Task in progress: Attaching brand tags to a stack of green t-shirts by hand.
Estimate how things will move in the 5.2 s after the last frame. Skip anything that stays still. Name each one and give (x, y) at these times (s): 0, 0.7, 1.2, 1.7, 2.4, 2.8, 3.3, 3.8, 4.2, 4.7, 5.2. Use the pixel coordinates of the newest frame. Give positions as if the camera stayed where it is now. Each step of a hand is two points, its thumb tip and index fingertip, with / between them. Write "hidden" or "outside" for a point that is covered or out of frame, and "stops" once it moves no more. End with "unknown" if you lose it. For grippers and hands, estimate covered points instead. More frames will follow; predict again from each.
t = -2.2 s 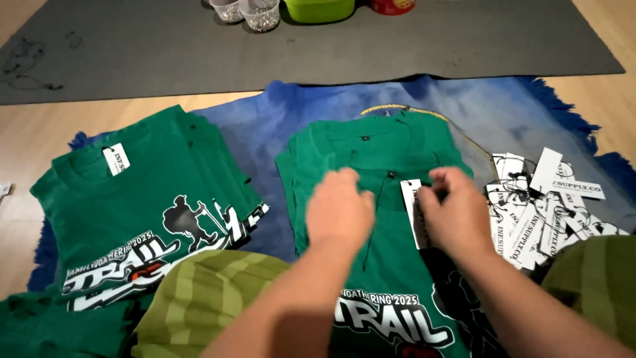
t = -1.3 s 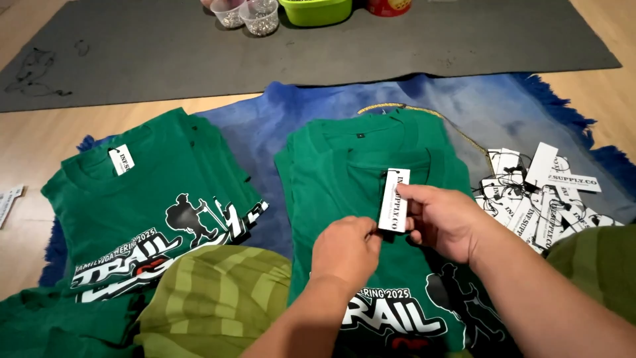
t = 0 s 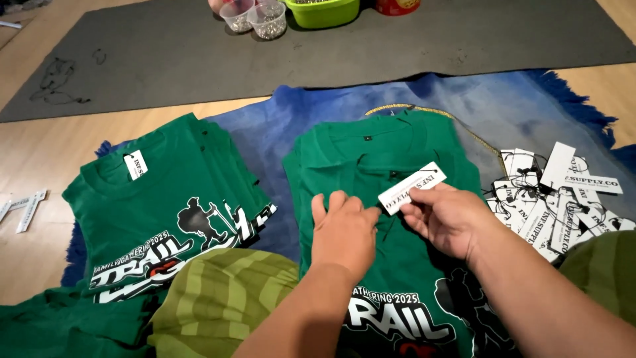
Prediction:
green printed t-shirt: (399, 261) (403, 261) (404, 262) (398, 261) (398, 261) (395, 257) (400, 259) (401, 257) (397, 252) (395, 250) (400, 241)
white brand tag with string: (411, 188) (404, 189) (396, 187) (388, 191) stops
left hand: (368, 229)/(373, 216) (393, 221)/(388, 221) (397, 217)/(395, 217) (388, 217)/(369, 184) (349, 188)/(353, 157) (331, 162)/(338, 155) (327, 170)/(334, 170) (323, 181)/(325, 177) (321, 201)/(318, 184) (308, 192)/(311, 187) (314, 208)/(316, 197)
right hand: (410, 189)/(413, 192) (401, 201)/(406, 200) (403, 201)/(397, 162) (392, 202)/(398, 170) (416, 188)/(402, 162) (417, 186)/(399, 145) (420, 183)/(424, 146) (430, 187)/(449, 166) (468, 189)/(468, 175) (479, 198)/(485, 192) (477, 201)/(472, 172)

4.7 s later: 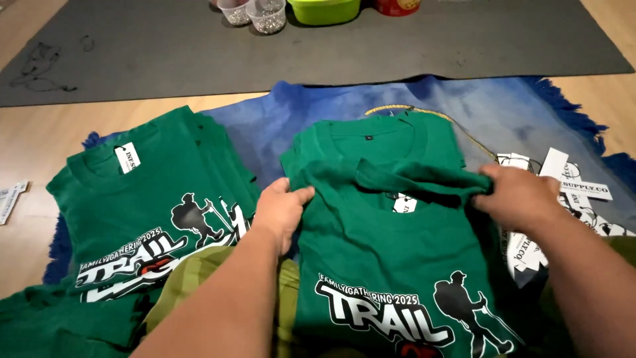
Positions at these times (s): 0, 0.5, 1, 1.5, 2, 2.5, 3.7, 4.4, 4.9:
green printed t-shirt: (396, 254) (401, 245) (396, 238) (393, 236) (392, 237) (386, 241) stops
left hand: (309, 193)/(311, 187) (315, 209)/(316, 198) (302, 211)/(288, 202) (299, 209)/(286, 201) (311, 213)/(297, 199) (315, 220)/(319, 210) (311, 218)/(314, 201) (312, 220)/(315, 201) (320, 217)/(313, 201)
right hand: (479, 202)/(485, 197) (479, 206)/(474, 176) (487, 185)/(498, 196) (471, 190)/(483, 178) (457, 195)/(475, 188) (439, 201)/(444, 206) (444, 190)/(459, 182) (437, 195)/(449, 172) (433, 205)/(450, 194)

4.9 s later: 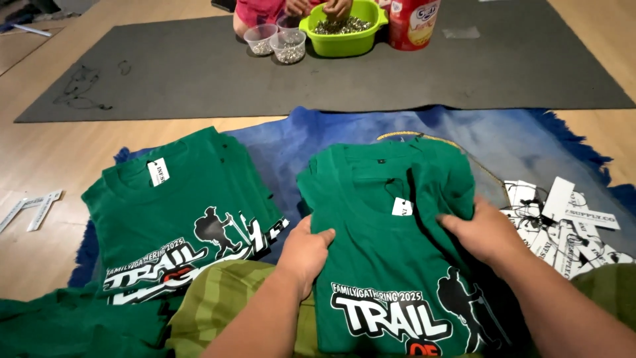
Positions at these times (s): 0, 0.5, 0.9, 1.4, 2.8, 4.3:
green printed t-shirt: (396, 257) (340, 219) (204, 187) (170, 204) stops
left hand: (334, 231)/(327, 216) (293, 193)/(285, 171) (155, 176)/(143, 158) (206, 231)/(183, 207) (209, 258)/(200, 209) (240, 209)/(246, 197)
right hand: (441, 222)/(457, 213) (354, 186)/(376, 175) (213, 161)/(223, 144) (206, 193)/(200, 170) (239, 222)/(231, 194) (292, 220)/(293, 184)

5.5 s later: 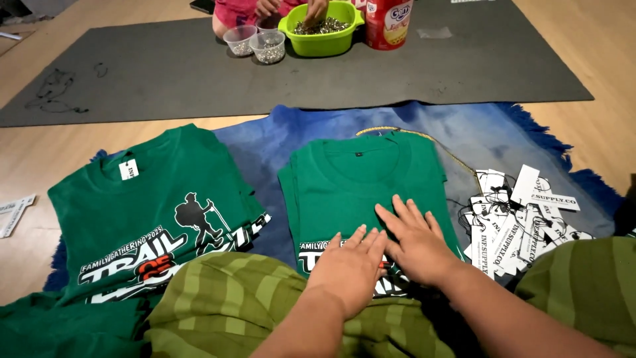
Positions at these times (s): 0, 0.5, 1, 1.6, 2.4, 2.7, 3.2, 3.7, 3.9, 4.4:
green printed t-shirt: (370, 209) (365, 226) (379, 272) stops
white brand tag with string: hidden hidden (476, 220) (441, 203) (368, 245) (383, 237) (390, 260) (421, 213) (443, 229) (437, 227)
left hand: (382, 269)/(379, 235) (393, 282)/(383, 285) (391, 302)/(385, 228) (392, 285)/(386, 230) (359, 258)/(357, 258) (361, 254)/(361, 259) (359, 252)/(363, 253) (339, 240)/(339, 253) (347, 246)/(348, 253) (351, 251)/(351, 259)
right hand: (382, 240)/(382, 209) (401, 228)/(400, 226) (467, 237)/(477, 226) (443, 206)/(449, 214) (374, 249)/(369, 253) (388, 237)/(378, 239) (384, 239)/(373, 238) (424, 219)/(423, 205) (385, 241)/(371, 217) (379, 241)/(373, 238)

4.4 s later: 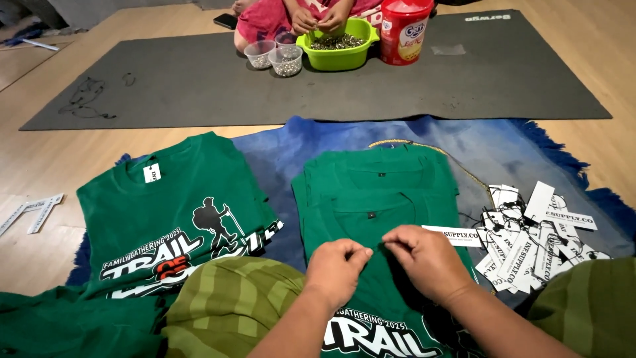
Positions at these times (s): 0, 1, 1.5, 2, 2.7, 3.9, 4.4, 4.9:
white brand tag with string: (452, 236) (460, 236) (484, 241) (480, 235) (473, 233) stops
left hand: (364, 255)/(364, 264) (364, 249)/(366, 260) (389, 237)/(390, 238) (382, 231)/(373, 209) (375, 221)/(373, 211) (369, 217)/(371, 211) (366, 221)/(366, 217) (373, 224)/(370, 219)
right hand: (393, 248)/(387, 244) (378, 254)/(373, 251) (417, 223)/(415, 222) (407, 220)/(403, 215) (393, 219)/(391, 214) (384, 218)/(383, 219) (380, 214)/(383, 221) (391, 221)/(389, 219)

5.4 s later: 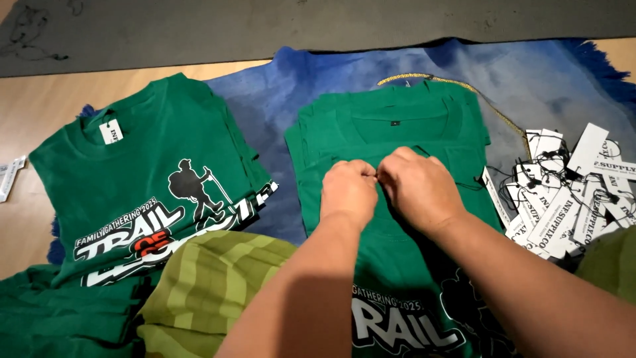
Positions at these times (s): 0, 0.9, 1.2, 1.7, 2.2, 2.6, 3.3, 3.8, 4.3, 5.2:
left hand: (370, 180)/(372, 179) (373, 170)/(370, 176) (376, 168)/(366, 176) (381, 174)/(372, 178) (378, 171)/(370, 179) (374, 170)/(372, 178) (371, 171)/(371, 176) (371, 175)/(371, 178) (369, 174)/(369, 180) (372, 166)/(373, 178)

